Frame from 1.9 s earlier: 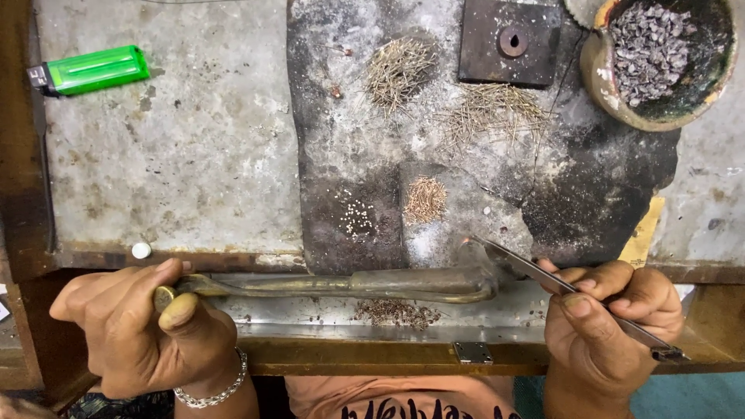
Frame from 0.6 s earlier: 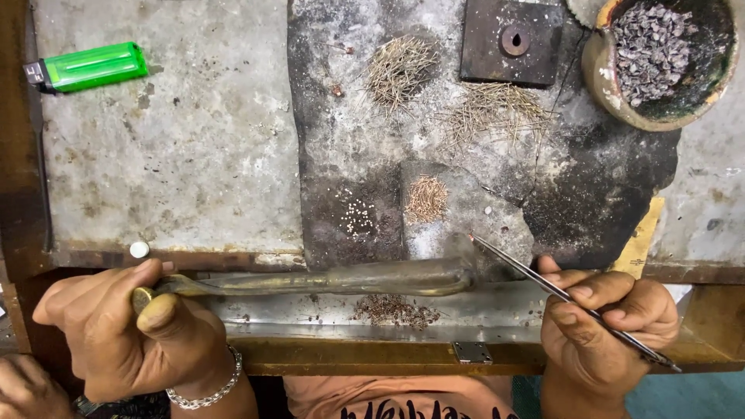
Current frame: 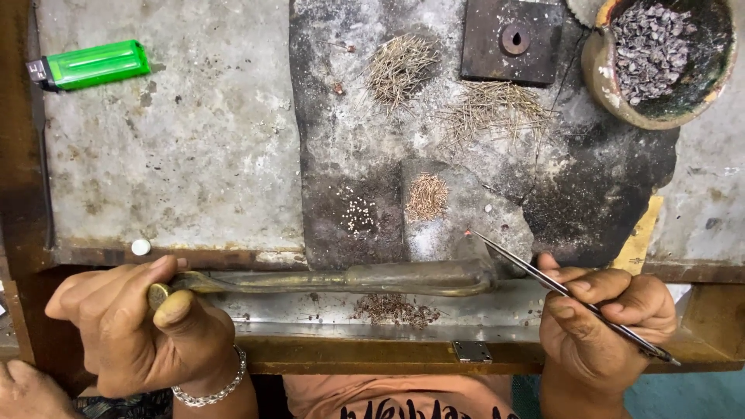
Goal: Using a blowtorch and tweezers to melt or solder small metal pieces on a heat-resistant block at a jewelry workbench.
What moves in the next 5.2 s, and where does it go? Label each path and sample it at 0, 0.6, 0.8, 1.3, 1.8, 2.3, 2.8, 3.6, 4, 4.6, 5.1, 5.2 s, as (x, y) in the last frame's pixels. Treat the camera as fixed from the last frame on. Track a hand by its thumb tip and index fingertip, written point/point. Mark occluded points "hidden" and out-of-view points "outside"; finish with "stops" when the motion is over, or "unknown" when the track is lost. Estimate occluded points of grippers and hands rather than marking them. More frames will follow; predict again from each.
brass blowtorch: (332, 280) (304, 277) (302, 277) (301, 277) (302, 275) (306, 276) (301, 280) (295, 279) (295, 277) stops
steel tweezers: (575, 298) (576, 299) (576, 300) (573, 306) (575, 312) (563, 320) (561, 328) (558, 322) (559, 329) (560, 333) (601, 339) (593, 341)
tiny round metal piece: (468, 233) (468, 233) (468, 233) (468, 233) (468, 233) (474, 242) (469, 247) (466, 247) (472, 246) (468, 250) stops
left hand: (173, 303)/(177, 263) (139, 305)/(137, 270) (140, 305)/(134, 269) (134, 306)/(135, 273) (137, 305)/(135, 270) (143, 303)/(142, 271) (136, 309)/(141, 270) (132, 308)/(135, 270) (134, 308)/(135, 271) stops
right hand: (562, 306)/(607, 319) (565, 308)/(607, 319) (562, 308)/(609, 316) (558, 320)/(607, 323) (561, 328)/(613, 331) (549, 333)/(598, 344) (546, 333)/(600, 344) (538, 333)/(597, 343) (540, 337)/(595, 350) (538, 341)/(596, 351) (580, 339)/(637, 349) (564, 341)/(625, 357)

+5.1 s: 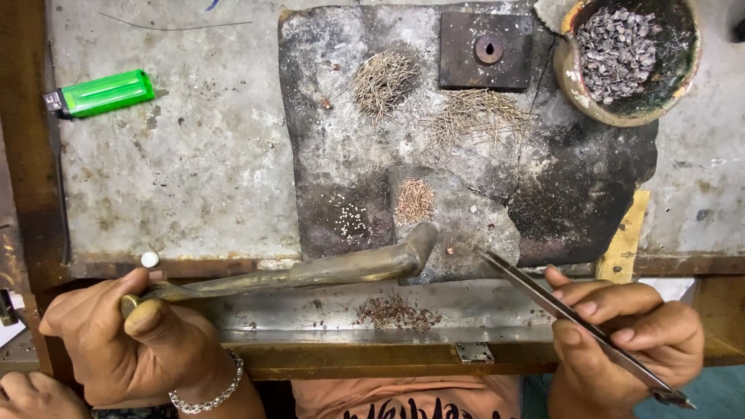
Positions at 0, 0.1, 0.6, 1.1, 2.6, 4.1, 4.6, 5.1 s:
brass blowtorch: (289, 278) (289, 277) (289, 274) (291, 265) (295, 246) (318, 273) stops
steel tweezers: (588, 329) (580, 332) (544, 362) (613, 385) (640, 349) (582, 297) stops
left hand: (142, 308)/(142, 278) (140, 310)/(142, 278) (138, 314)/(138, 282) (136, 317)/(143, 279) (147, 297)/(153, 271) (170, 289)/(178, 263) (175, 290)/(182, 262) (177, 289)/(183, 260)
right hand: (568, 331)/(623, 338) (553, 334)/(611, 346) (515, 358)/(558, 391) (535, 335)/(589, 378) (570, 330)/(642, 356) (560, 299)/(603, 304) stops

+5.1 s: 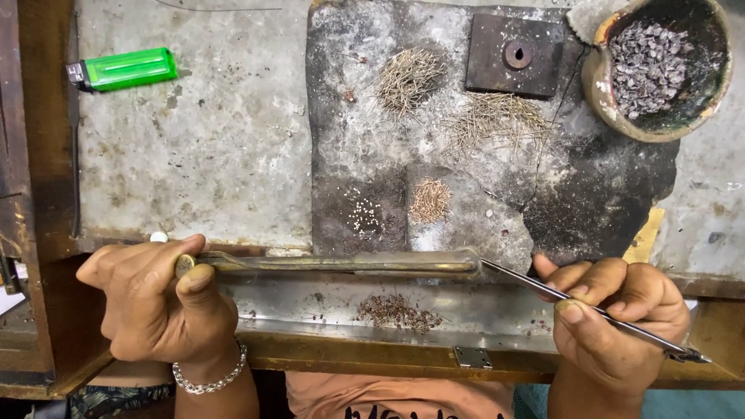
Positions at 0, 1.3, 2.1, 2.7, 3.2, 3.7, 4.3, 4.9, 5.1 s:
brass blowtorch: (338, 263) (340, 267) (317, 262) (310, 261) (309, 262) (301, 251) (292, 230) (299, 237) (301, 235)
steel tweezers: (595, 311) (598, 312) (589, 311) (579, 311) (576, 316) (593, 338) (583, 396) (599, 338) (601, 338)
tiny round metal piece: (467, 252) (467, 252) (467, 252) (467, 252) (467, 252) (467, 252) (488, 239) (504, 230) (499, 223)
left hand: (196, 269)/(201, 242) (195, 269)/(204, 243) (172, 269)/(174, 240) (170, 269)/(172, 242) (167, 270)/(171, 243) (154, 277)/(158, 243) (141, 281)/(151, 244) (149, 277)/(157, 244) (152, 276)/(161, 243)
right hand: (570, 311)/(613, 317) (572, 310)/(613, 318) (574, 313)/(613, 320) (562, 319)/(608, 329) (559, 325)/(604, 333) (573, 345)/(620, 355) (545, 397)/(585, 395) (568, 330)/(613, 341) (568, 330)/(617, 349)

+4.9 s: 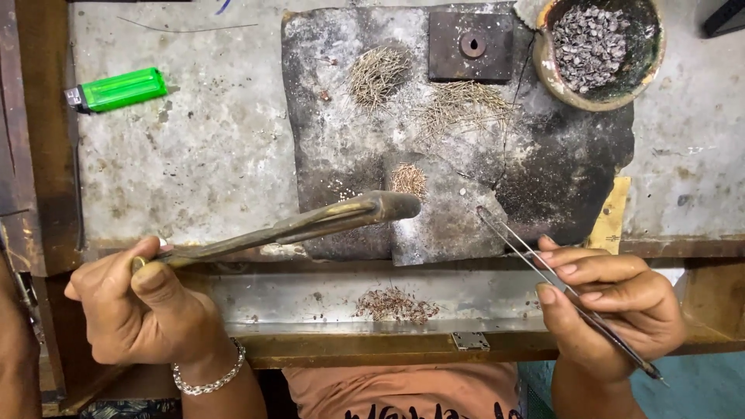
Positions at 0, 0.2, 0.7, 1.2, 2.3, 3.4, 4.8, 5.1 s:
brass blowtorch: (285, 229) (287, 227) (293, 234) (292, 237) (325, 259) (284, 257) (275, 248) (280, 246)
steel tweezers: (573, 297) (574, 297) (567, 294) (550, 291) (554, 294) (529, 308) (527, 295) (579, 282)
tiny round metal piece: (462, 191) (462, 191) (462, 191) (452, 207) hidden (441, 219) stops
left hand: (144, 270)/(152, 245) (147, 268)/(155, 244) (159, 266)/(162, 245) (155, 265)/(158, 245) (186, 265)/(189, 240) (138, 281)/(140, 255) (120, 291)/(128, 260) (133, 281)/(137, 256)
right hand: (545, 294)/(584, 298) (545, 294)/(588, 305) (534, 287)/(582, 298) (521, 292)/(557, 302) (528, 294)/(571, 300) (514, 317)/(553, 322) (521, 322)/(541, 334) (554, 279)/(597, 291)

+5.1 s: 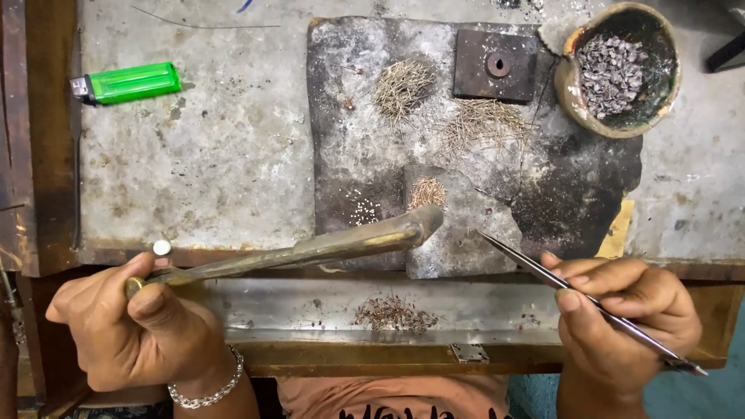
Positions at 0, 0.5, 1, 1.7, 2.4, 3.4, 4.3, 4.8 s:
brass blowtorch: (293, 255) (297, 260) (320, 265) (312, 265) (323, 257) (335, 268) stops
steel tweezers: (590, 303) (560, 309) (555, 305) (556, 322) (567, 339) (564, 307) (563, 313) (564, 315)
left hand: (144, 288)/(144, 260) (159, 285)/(155, 258) (190, 280)/(188, 251) (176, 279)/(180, 252) (190, 279)/(189, 255) (197, 279)/(199, 253) (200, 282)/(199, 254) (204, 280)/(201, 253)
right hand: (566, 298)/(608, 312) (548, 312)/(584, 325) (545, 310)/(579, 323) (538, 324)/(572, 339) (550, 359)/(591, 364) (556, 313)/(589, 323) (546, 312)/(581, 320) (544, 311)/(580, 322)

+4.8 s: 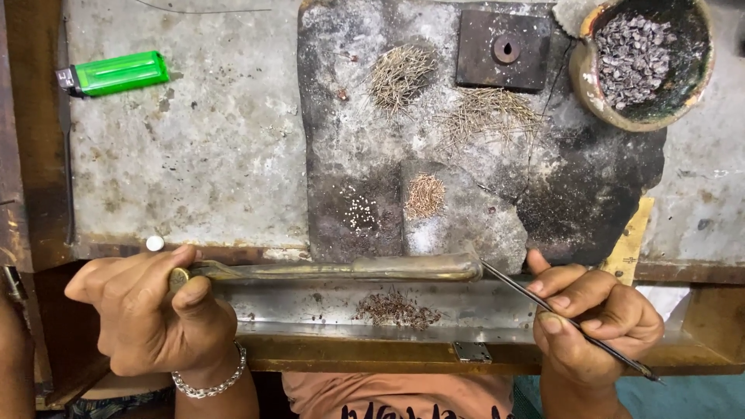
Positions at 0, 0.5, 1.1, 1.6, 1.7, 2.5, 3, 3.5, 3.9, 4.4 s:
brass blowtorch: (335, 271) (337, 270) (336, 272) (307, 262) (305, 260) (290, 253) (276, 234) (273, 226) (277, 229) (281, 233)
steel tweezers: (572, 322) (573, 323) (572, 325) (564, 317) (564, 317) (650, 285) (695, 245) (629, 174) (625, 179) (651, 192)
left hand: (189, 284)/(191, 253) (191, 283)/(193, 252) (188, 289)/(189, 254) (159, 283)/(166, 251) (158, 282)/(163, 251) (136, 292)/(138, 262) (121, 294)/(126, 263) (126, 288)/(130, 257) (126, 293)/(131, 258) (127, 294)/(132, 258)
right hand: (550, 317)/(588, 331) (550, 319)/(589, 333) (548, 322)/(588, 335) (549, 321)/(591, 335) (548, 319)/(590, 334) (597, 271)/(670, 288) (672, 252)/(729, 252) (618, 168)/(662, 172) (602, 171)/(661, 176) (625, 184)/(695, 189)

